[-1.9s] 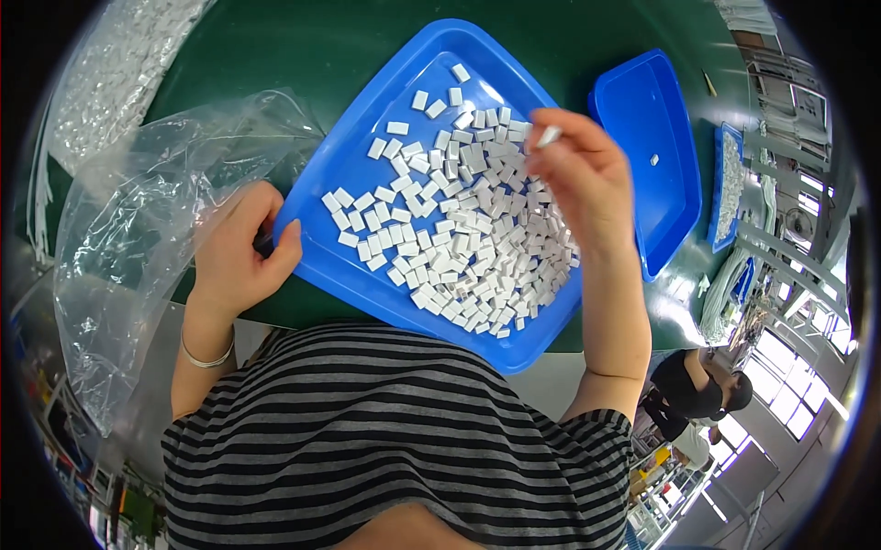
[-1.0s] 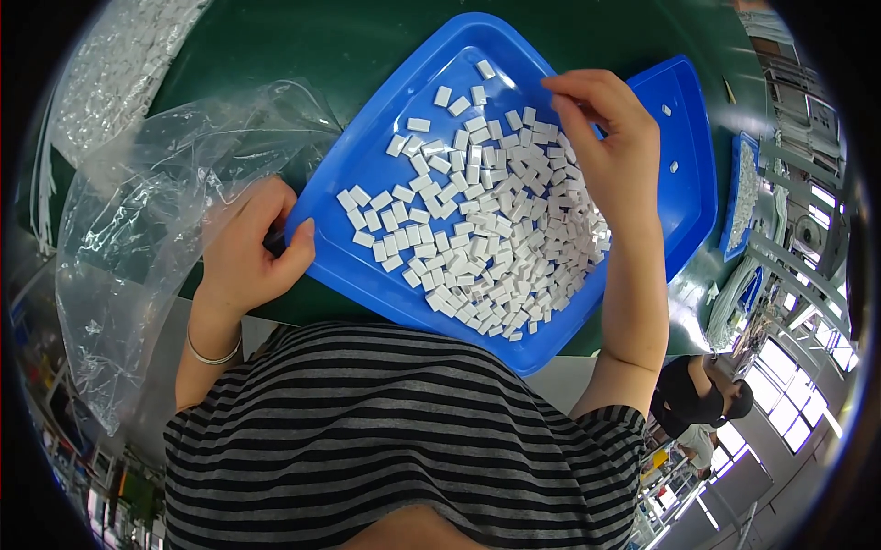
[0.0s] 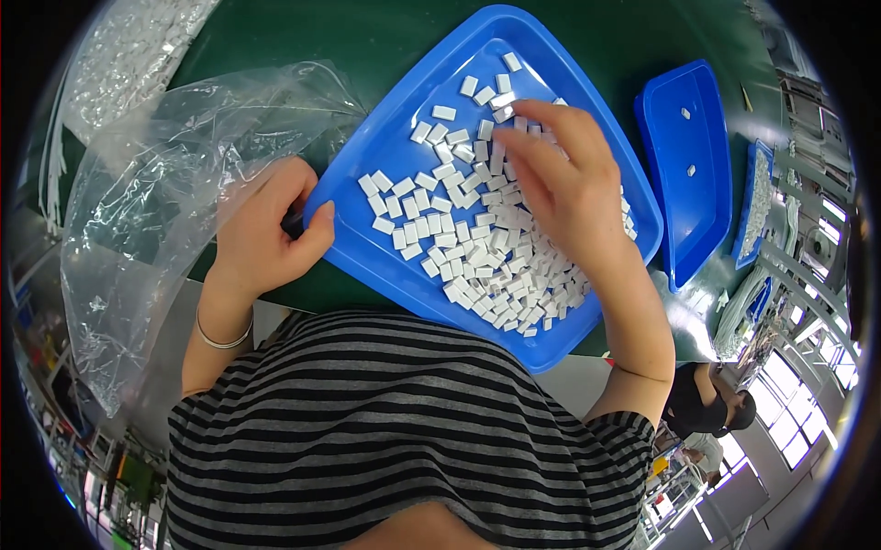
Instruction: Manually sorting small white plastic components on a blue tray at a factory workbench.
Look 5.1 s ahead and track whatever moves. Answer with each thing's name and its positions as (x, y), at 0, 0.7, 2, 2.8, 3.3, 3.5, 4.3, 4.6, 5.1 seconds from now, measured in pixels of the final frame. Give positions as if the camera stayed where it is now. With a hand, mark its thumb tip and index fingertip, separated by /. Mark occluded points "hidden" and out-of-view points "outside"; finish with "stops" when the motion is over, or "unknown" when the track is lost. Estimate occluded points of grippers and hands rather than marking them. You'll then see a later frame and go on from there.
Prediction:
small white plastic component: hidden hidden hidden (488, 213) (516, 201) (563, 186) (691, 150) stops
right hand: (520, 154)/(505, 134) (466, 139)/(450, 121) (479, 303)/(450, 285) (482, 233)/(477, 215) (550, 231)/(538, 210) (688, 173)/(693, 158) (529, 250)/(527, 236) (507, 340)/(493, 319) (540, 301)/(533, 280)

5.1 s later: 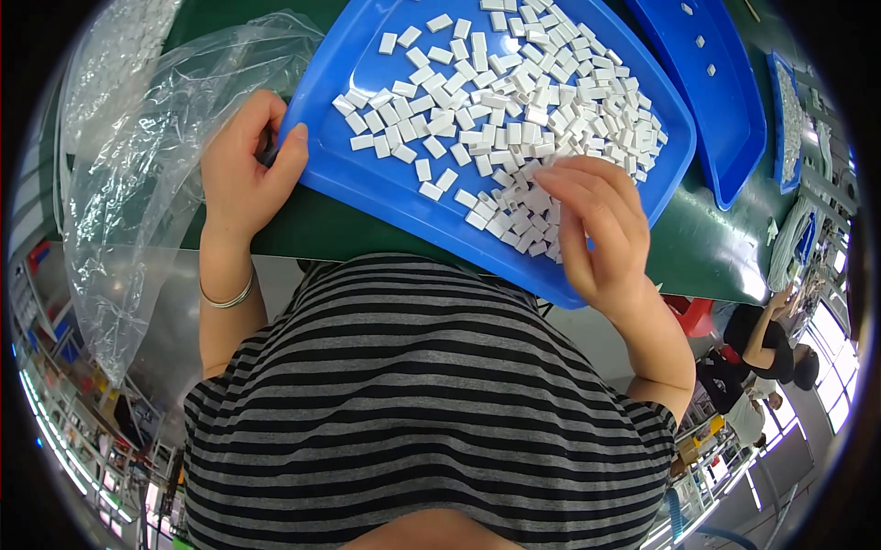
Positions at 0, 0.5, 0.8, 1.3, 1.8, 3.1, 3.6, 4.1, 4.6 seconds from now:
pile of small white plastic components: (529, 129) (526, 131) (529, 130) (530, 131) (530, 131) (514, 133) (512, 140) (514, 141) (520, 144)
small white plastic component: hidden hidden hidden (463, 144) hidden (729, 97) stops
small white plastic component: hidden hidden hidden hidden hidden hidden hidden (548, 76) (624, 57)
left hand: (300, 131)/(279, 135) (296, 132)/(275, 135) (297, 131)/(275, 136) (302, 136)/(281, 139) (287, 97)/(268, 92) (323, 115)/(325, 58) (322, 116)/(326, 61) stops
right hand: (562, 213)/(543, 181) (551, 220)/(536, 198) (450, 189)/(438, 160) (470, 150)/(449, 127) (710, 73)/(707, 58) (551, 50)/(539, 26) (567, 91)/(557, 69) (564, 103)/(558, 79) (599, 67)/(596, 54)

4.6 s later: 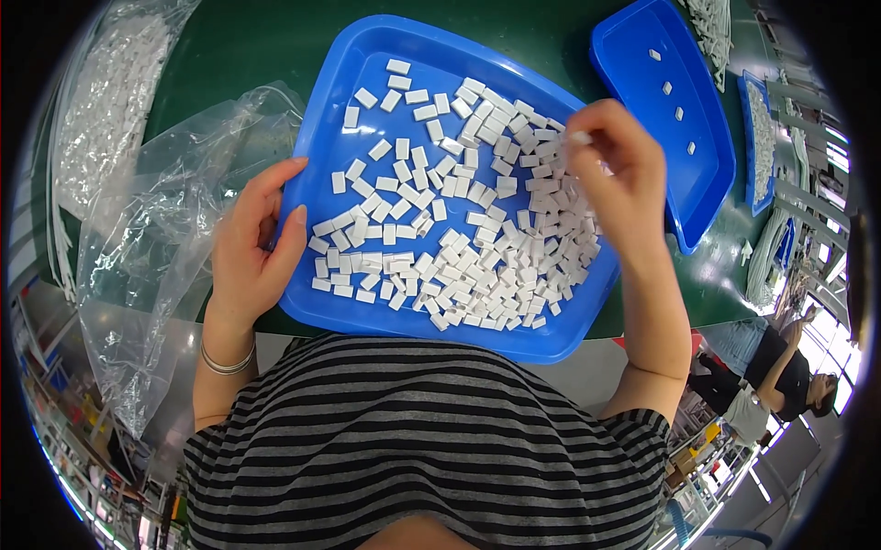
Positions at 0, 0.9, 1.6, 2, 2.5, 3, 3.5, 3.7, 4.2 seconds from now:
small white plastic component: (578, 139) hidden (629, 42) stops
small white plastic component: hidden (505, 166) (656, 44) stops
small white plastic component: hidden hidden hidden (524, 179) (646, 97) (670, 99) stops
right hand: (554, 149)/(552, 136) (516, 181)/(507, 158) (531, 199)/(506, 181) (533, 194)/(524, 170) (668, 114)/(671, 97) (522, 171)/(512, 153) (542, 157)/(521, 140) (567, 142)/(556, 126) (496, 172)/(471, 143)

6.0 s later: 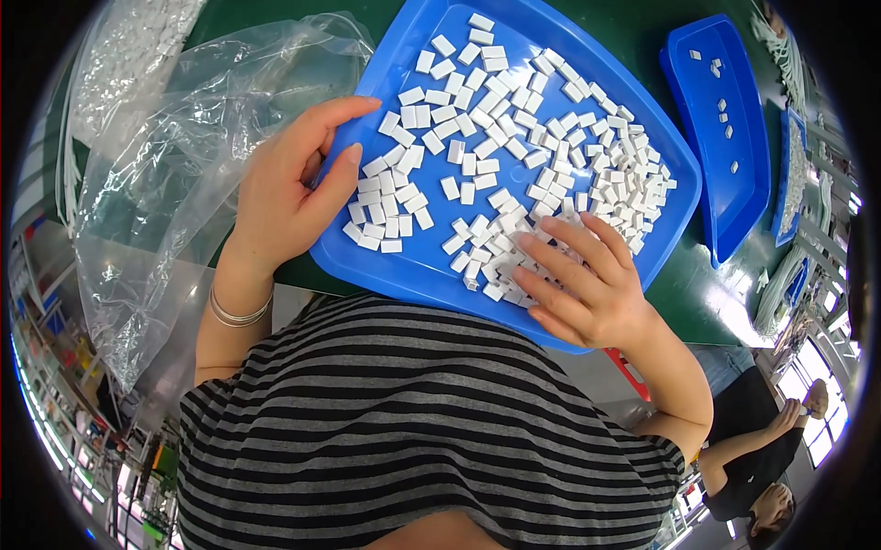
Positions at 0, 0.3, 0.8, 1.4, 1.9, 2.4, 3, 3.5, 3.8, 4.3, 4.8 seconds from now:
right hand: (535, 306)/(526, 272) (526, 335)/(519, 280) (524, 328)/(523, 266) (510, 306)/(506, 243) (542, 275)/(525, 251) (522, 301)/(499, 284) (531, 301)/(509, 273) (510, 303)/(491, 264) (514, 305)/(495, 262) (476, 289)/(457, 245) (595, 237)/(577, 203)

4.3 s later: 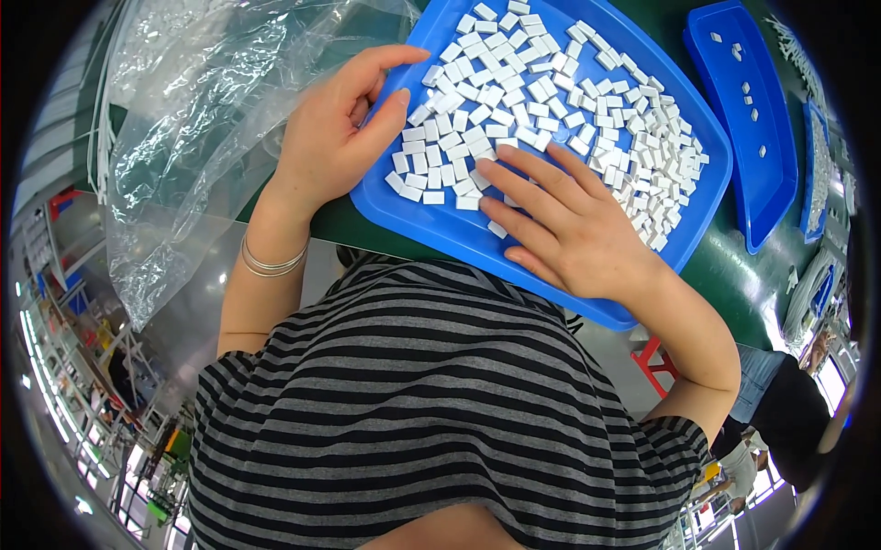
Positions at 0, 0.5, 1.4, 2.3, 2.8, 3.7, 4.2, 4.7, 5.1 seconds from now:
small white plastic component: hidden hidden hidden hidden (547, 108) (730, 98) stops
left hand: (393, 98)/(415, 62) (382, 84)/(414, 63) (370, 84)/(403, 61) stops
right hand: (516, 252)/(498, 204) (633, 203)/(615, 165) (627, 192)/(611, 162) (589, 130)/(585, 115) (563, 113)/(569, 104) (712, 128)/(711, 100) (633, 201)/(630, 180) (606, 182)/(592, 158) (623, 135)/(628, 103)

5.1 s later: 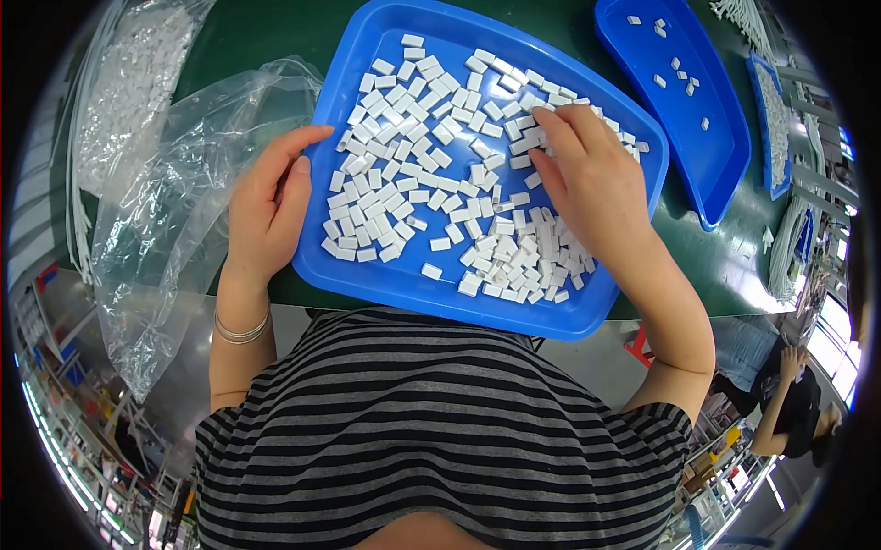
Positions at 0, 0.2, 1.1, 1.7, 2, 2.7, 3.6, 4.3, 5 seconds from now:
small white plastic component: hidden hidden hidden (542, 89) (545, 97) (582, 88) (668, 66) stops
small white plastic component: hidden hidden hidden hidden hidden hidden hidden (448, 240) (669, 103)
right hand: (544, 152)/(543, 118) (530, 152)/(526, 116) (593, 127)/(583, 102) (566, 111)/(559, 90) (564, 111)/(559, 92) (586, 102)/(579, 79) (495, 269)/(472, 257) (480, 267)/(454, 245) (614, 159)/(611, 140)

